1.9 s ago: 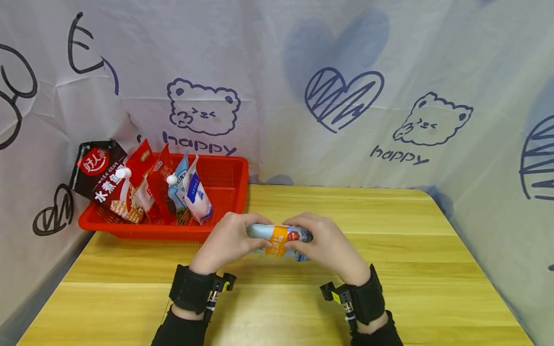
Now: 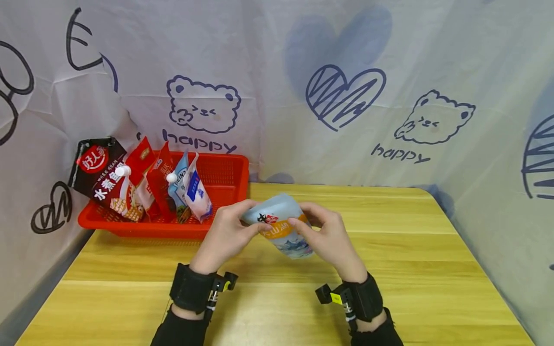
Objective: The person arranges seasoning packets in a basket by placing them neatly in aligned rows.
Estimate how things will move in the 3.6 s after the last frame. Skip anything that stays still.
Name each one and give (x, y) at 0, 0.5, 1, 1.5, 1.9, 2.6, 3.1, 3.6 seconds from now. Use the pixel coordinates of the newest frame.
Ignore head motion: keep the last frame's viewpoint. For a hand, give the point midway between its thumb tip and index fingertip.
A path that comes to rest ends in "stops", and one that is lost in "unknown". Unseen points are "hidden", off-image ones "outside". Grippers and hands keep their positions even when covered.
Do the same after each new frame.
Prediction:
light blue salt packet with orange band: (280, 228) (280, 233) (274, 237) (250, 205) (226, 174) (219, 176) (220, 185) (218, 190)
left hand: (268, 216) (270, 217) (265, 219) (240, 188) (214, 152) (211, 156) (213, 165) (211, 172)
right hand: (286, 213) (289, 214) (284, 214) (273, 205) (251, 211) (239, 208) stops

